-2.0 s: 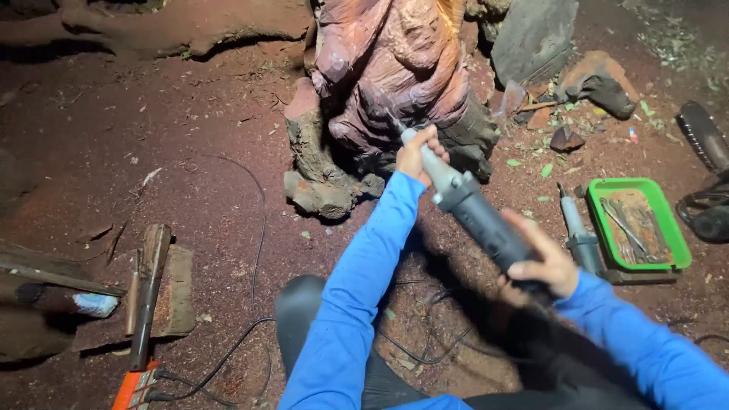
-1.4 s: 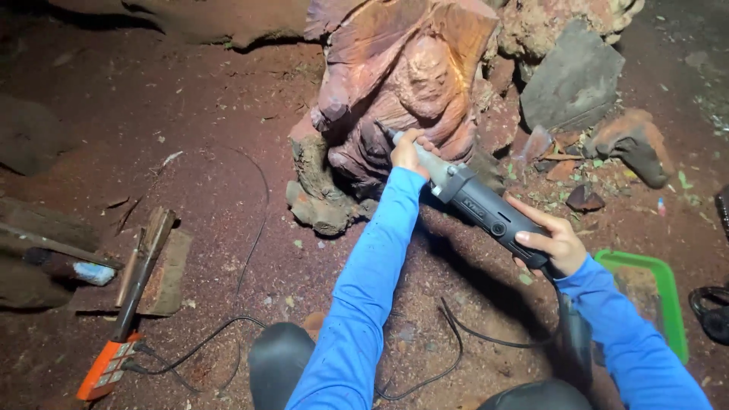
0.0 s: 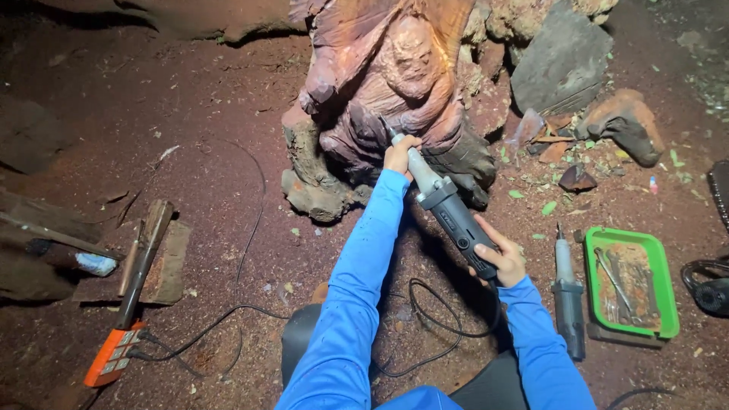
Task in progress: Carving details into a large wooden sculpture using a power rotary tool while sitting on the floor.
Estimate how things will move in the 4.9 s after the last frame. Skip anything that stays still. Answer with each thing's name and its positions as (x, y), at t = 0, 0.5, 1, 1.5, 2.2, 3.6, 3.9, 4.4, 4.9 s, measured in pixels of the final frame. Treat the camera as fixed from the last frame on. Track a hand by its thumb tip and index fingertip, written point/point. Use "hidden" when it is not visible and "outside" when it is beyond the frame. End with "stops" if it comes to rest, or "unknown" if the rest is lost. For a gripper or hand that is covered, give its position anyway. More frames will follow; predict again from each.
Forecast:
black and silver rotary grinder: (444, 205) (441, 203) (439, 202) (439, 197) (447, 189) (445, 190) (439, 186) stops
left hand: (421, 141)/(414, 143) (416, 140)/(412, 142) (413, 141)/(407, 141) (412, 139)/(407, 140) (416, 120)/(412, 126) (411, 129)/(410, 133) (413, 122)/(413, 128) (413, 124)/(415, 131) (406, 122)/(406, 129)
right hand: (474, 247)/(476, 214) (470, 243)/(472, 211) (471, 239)/(470, 209) (470, 235)/(469, 205) (490, 241)/(486, 200) (483, 225)/(479, 199) (474, 224)/(473, 197) stops

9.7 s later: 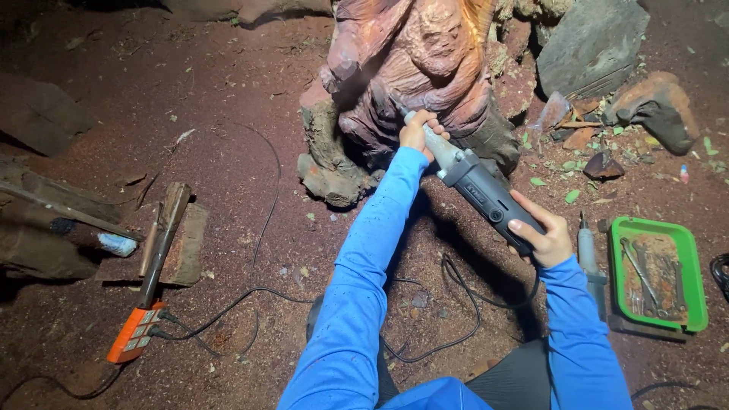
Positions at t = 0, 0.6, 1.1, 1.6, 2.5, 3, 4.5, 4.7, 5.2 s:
black and silver rotary grinder: (470, 179) (472, 181) (472, 184) (465, 180) (456, 174) (460, 178) (463, 180) (460, 179) (467, 185)
left hand: (437, 115)/(428, 117) (439, 117)/(428, 119) (438, 120)/(429, 122) (433, 114)/(426, 116) (425, 107)/(418, 111) (428, 111)/(420, 116) (433, 115)/(424, 117) (430, 114)/(423, 116) (435, 120)/(426, 123)
right hand: (508, 223)/(513, 189) (509, 226)/(513, 193) (511, 228)/(514, 195) (499, 226)/(505, 195) (491, 220)/(499, 192) (490, 226)/(500, 195) (497, 223)/(501, 192) (492, 224)/(497, 193) (502, 228)/(507, 197)

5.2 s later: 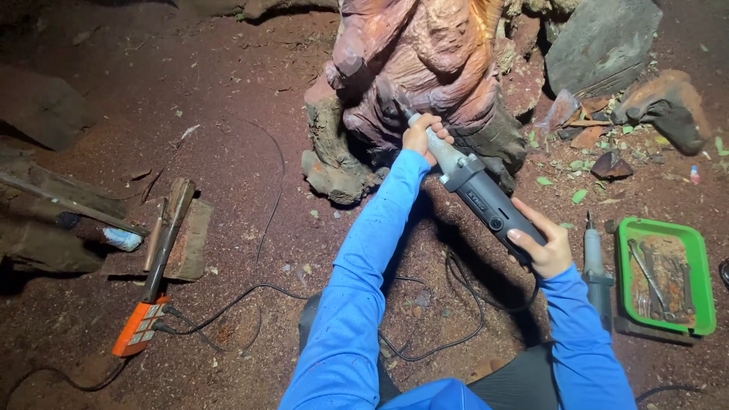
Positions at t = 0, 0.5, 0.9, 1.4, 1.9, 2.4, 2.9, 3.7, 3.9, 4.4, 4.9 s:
black and silver rotary grinder: (474, 184) (475, 185) (471, 183) (474, 186) (468, 181) (471, 184) (469, 183) (494, 225) (473, 190) (463, 172) (464, 167)
left hand: (442, 119)/(433, 122) (442, 120)/(436, 120) (440, 119)/(433, 121) (439, 120)/(434, 123) (437, 116)/(430, 116) (440, 118)/(433, 122) (438, 117)/(429, 121) (488, 146)/(477, 148) (448, 117)/(436, 122) (431, 104)/(424, 111) (431, 102)/(426, 109)
right hand: (510, 230)/(516, 198) (510, 231)/(515, 199) (506, 231)/(510, 200) (507, 231)/(511, 199) (503, 229)/(506, 198) (510, 228)/(516, 199) (502, 229)/(507, 197) (532, 289)/(527, 241) (512, 239)/(517, 208) (503, 217)/(507, 188) (501, 212)/(506, 183)

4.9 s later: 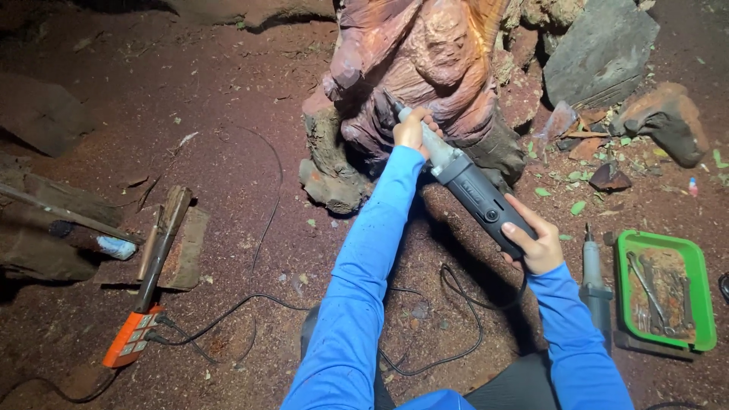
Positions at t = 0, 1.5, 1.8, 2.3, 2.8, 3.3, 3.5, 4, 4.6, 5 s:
black and silver rotary grinder: (465, 178) (477, 185) (479, 186) (478, 188) (473, 186) (466, 183) (467, 185) (461, 182) stops
left hand: (432, 111)/(427, 118) (444, 121)/(442, 127) (443, 122)/(441, 128) (445, 125)/(440, 129) (438, 123)/(438, 128) (431, 119)/(429, 125) (432, 121)/(426, 128) (426, 117)/(422, 125) (425, 112)/(422, 118) (428, 113)/(425, 119)
right hand: (503, 224)/(508, 194) (521, 229)/(523, 199) (521, 230)/(526, 200) (520, 233)/(524, 204) (516, 231)/(521, 202) (507, 226)/(512, 197) (509, 227)/(514, 197) (502, 224)/(505, 194) (493, 224)/(498, 193) (492, 226)/(497, 195)

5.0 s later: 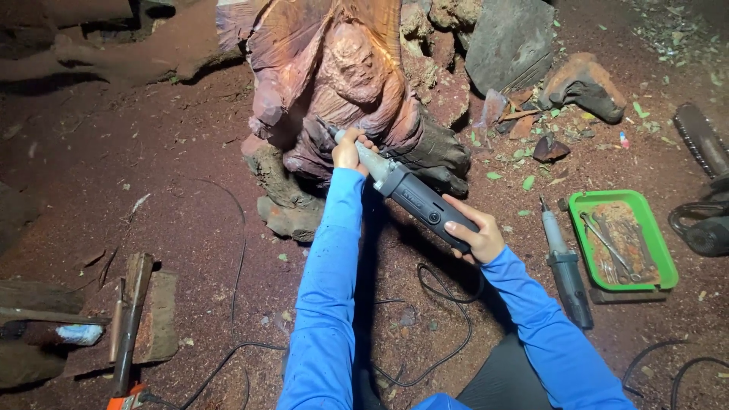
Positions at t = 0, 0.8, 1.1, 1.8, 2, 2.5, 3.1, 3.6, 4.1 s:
black and silver rotary grinder: (406, 189) (408, 193) (407, 190) (412, 200) (413, 202) (414, 204) (427, 228) (429, 184) (433, 183)
left hand: (365, 131)/(363, 137) (369, 130)/(370, 137) (367, 132)/(366, 137) (376, 141)/(371, 145) (376, 143)/(371, 147) (379, 146)/(375, 149) (412, 159)/(414, 159) (376, 137)/(375, 141) (377, 137)/(373, 148)
right hand: (445, 225)/(443, 195) (447, 231)/(444, 200) (447, 225)/(444, 196) (452, 238)/(450, 207) (453, 241)/(450, 212) (455, 244)/(452, 216) (453, 300)/(443, 250) (480, 216)/(470, 179) (482, 214)/(470, 176)

